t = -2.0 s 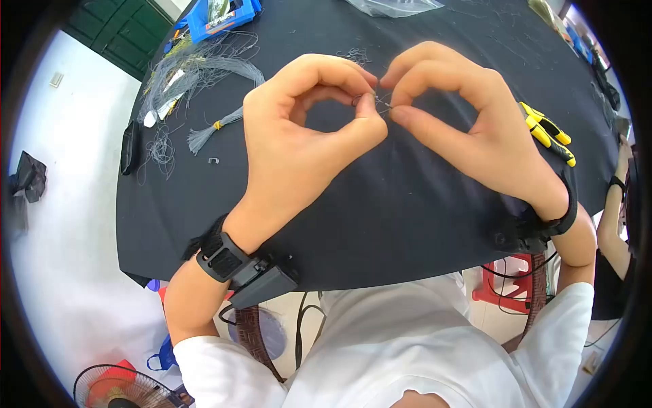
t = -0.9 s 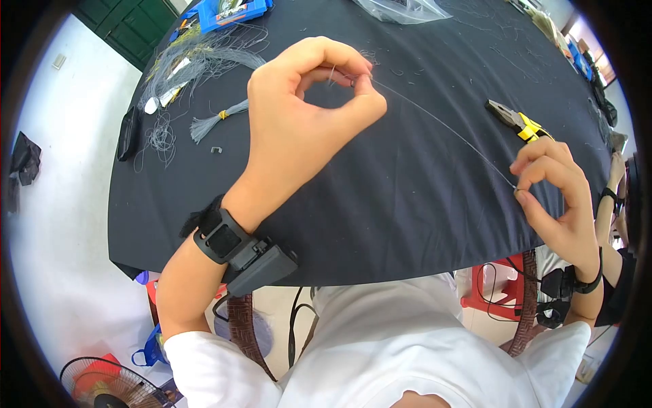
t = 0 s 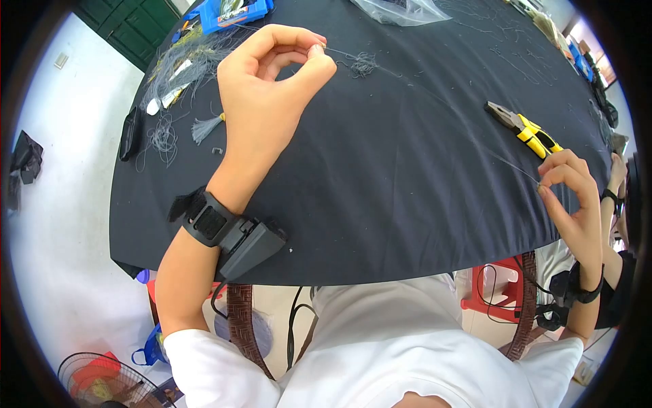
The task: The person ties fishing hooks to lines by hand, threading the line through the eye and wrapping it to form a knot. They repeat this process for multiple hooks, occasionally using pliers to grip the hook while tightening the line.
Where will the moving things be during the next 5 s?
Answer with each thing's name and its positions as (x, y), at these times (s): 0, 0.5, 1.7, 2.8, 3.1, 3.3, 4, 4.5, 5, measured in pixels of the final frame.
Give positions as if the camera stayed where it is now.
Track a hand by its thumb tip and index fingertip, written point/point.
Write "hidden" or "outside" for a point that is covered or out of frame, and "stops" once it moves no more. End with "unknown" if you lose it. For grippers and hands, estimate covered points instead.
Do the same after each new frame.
thin fishing line with tied hook: (438, 104) (429, 99) (403, 81) (406, 87) (408, 87) (407, 87) (394, 63) (435, 34) (542, 84)
left hand: (319, 52)/(321, 42) (366, 69)/(373, 56) (386, 84)/(388, 79) (382, 89)/(392, 73) (382, 92)/(391, 76) (381, 89)/(388, 74) (346, 55)/(349, 45) (333, 44)/(343, 45) (404, 120)/(411, 123)
right hand: (548, 196)/(552, 191) (464, 105)/(464, 101) (420, 94)/(416, 83) (418, 105)/(416, 87) (420, 99)/(417, 89) (419, 97)/(415, 89) (436, 92)/(430, 85) (520, 58)/(514, 54) (578, 75)/(574, 74)

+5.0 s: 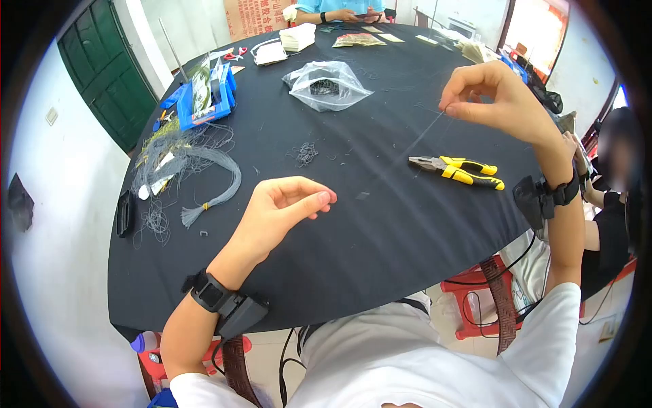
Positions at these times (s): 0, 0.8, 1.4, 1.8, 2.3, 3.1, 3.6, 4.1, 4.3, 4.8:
thin gray fishing line with hook: hidden hidden hidden hidden hidden hidden (303, 189) (302, 255) (292, 253) (291, 245)
left hand: (324, 197)/(331, 197) (321, 202)/(324, 205) (317, 201)/(322, 200) (321, 205)/(325, 208) (323, 207)/(328, 210) (322, 201)/(328, 205) (241, 145)/(258, 143) (307, 191)/(319, 191) (308, 189)/(314, 197) (302, 183)/(309, 188)
right hand: (453, 109)/(450, 111) (468, 28)/(469, 29) (422, 45)/(423, 43) (494, 72)/(490, 71) (535, 153)/(528, 145) (464, 109)/(466, 104) (300, 113)/(291, 124) (318, 183)/(313, 184) (317, 186)/(311, 186) (349, 155)/(344, 147)

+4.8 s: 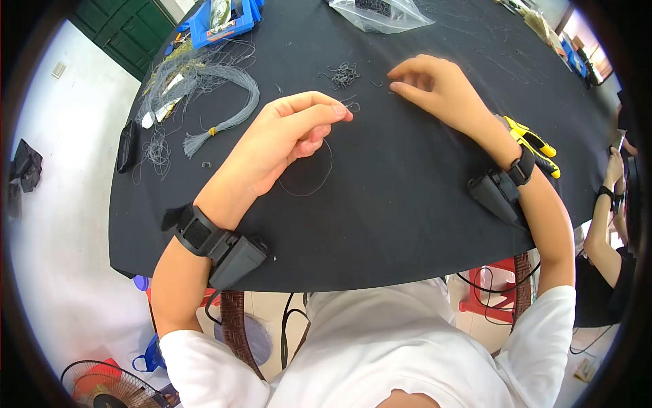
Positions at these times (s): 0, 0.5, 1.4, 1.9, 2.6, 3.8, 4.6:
thin gray fishing line with hook: (314, 191) (315, 189) (315, 186) (320, 188) (321, 180) (320, 176) (322, 175)
small dark fishing hook: (377, 84) (380, 87) (375, 79) (356, 112) stops
left hand: (340, 109)/(347, 118) (340, 109)/(348, 116) (339, 105)/(347, 113) (351, 117)/(355, 125) (355, 123)/(355, 124) (350, 115)/(353, 117) (354, 119)/(355, 117)
right hand: (402, 86)/(396, 75) (390, 92)/(393, 87) (390, 88)/(389, 81) (372, 123)/(377, 113) (376, 115)/(363, 107) (370, 123)/(367, 118) (374, 123)/(377, 113)

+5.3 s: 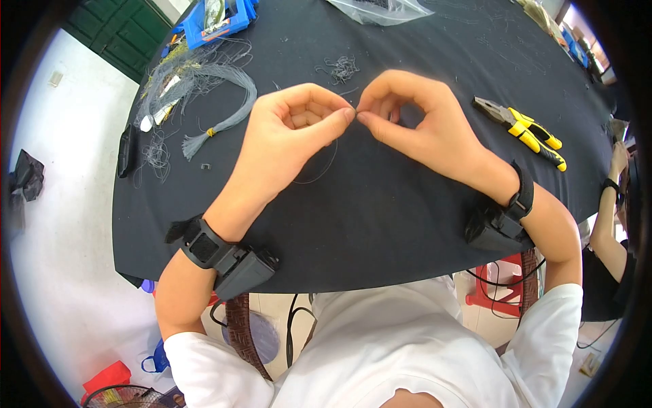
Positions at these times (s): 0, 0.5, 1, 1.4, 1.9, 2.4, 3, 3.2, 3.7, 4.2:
thin gray fishing line with hook: (322, 174) (315, 166) (386, 151) (405, 178) (355, 92) (388, 50) (428, 73) (433, 92) (359, 111) (363, 105)
small dark fishing hook: (356, 111) (357, 114) (380, 143) (411, 186) (341, 87) (352, 107) (387, 175) (388, 178) (357, 109) (357, 109)
left hand: (351, 114)/(351, 114) (342, 117)/(340, 115) (380, 151)/(381, 147) (398, 186)/(403, 178) (327, 90)/(326, 85) (334, 100)/(338, 97) (380, 169)/(381, 168) (382, 173)/(383, 172) (344, 115)/(346, 109) (343, 114)/(348, 106)
right hand: (371, 122)/(369, 112) (369, 115)/(363, 108) (365, 142)/(344, 121) (363, 179)/(339, 179) (390, 104)/(381, 116) (437, 28)/(427, 27) (481, 9)/(467, 3) (482, 14)/(473, 7) (382, 98)/(359, 58) (394, 87)/(362, 41)

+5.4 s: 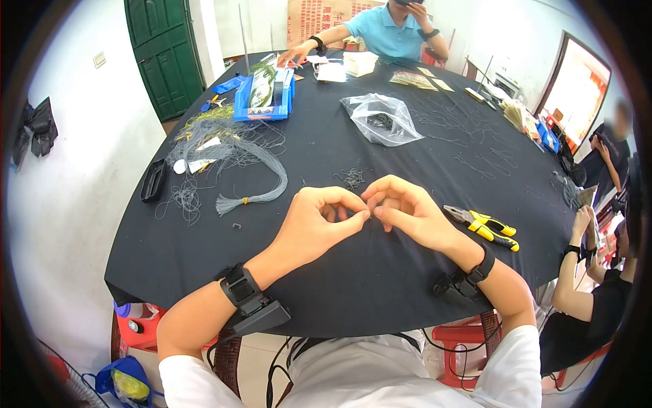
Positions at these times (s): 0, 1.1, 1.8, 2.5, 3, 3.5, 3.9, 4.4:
small dark fishing hook: (370, 212) (368, 197) (369, 199) (369, 200) stops
left hand: (361, 216)/(363, 213) (355, 202)/(359, 197) (357, 204)/(361, 198) (358, 207)/(361, 200) (357, 206)/(361, 200) (356, 207)/(362, 201) (355, 208)/(360, 203) (352, 208)/(354, 203)
right hand: (376, 212)/(366, 196) (379, 198)/(379, 198) (379, 201)/(378, 197) (378, 205)/(377, 198) (370, 214)/(369, 204) (369, 215)/(368, 207) (372, 213)/(374, 207) (374, 205)/(372, 201)

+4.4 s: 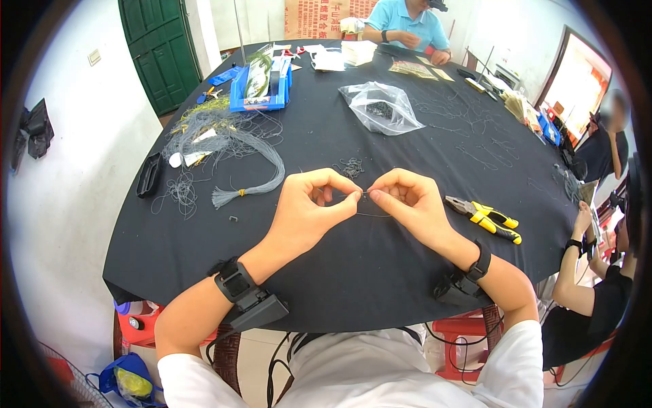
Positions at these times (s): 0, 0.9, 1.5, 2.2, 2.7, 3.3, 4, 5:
thin gray fishing line with hook: (371, 215) (365, 223) (363, 208) (371, 195) (383, 208) (359, 254) (388, 209) (368, 248)
small dark fishing hook: (365, 194) (362, 188) (359, 186) (367, 192) (379, 199) (369, 190) (388, 215) (381, 197)
left hand: (351, 199)/(354, 194) (351, 190)/(352, 185) (349, 189)/(350, 184) (356, 193)/(359, 187) (362, 206)/(369, 196) (357, 193)/(362, 186) (373, 220)/(379, 211) (363, 201)/(371, 191)
right hand: (374, 195)/(372, 192) (368, 207)/(366, 208) (380, 209)/(381, 204) (389, 204)/(389, 191) (394, 189)/(395, 182) (370, 216)/(372, 219) (390, 199)/(395, 191) (371, 213)/(373, 215)

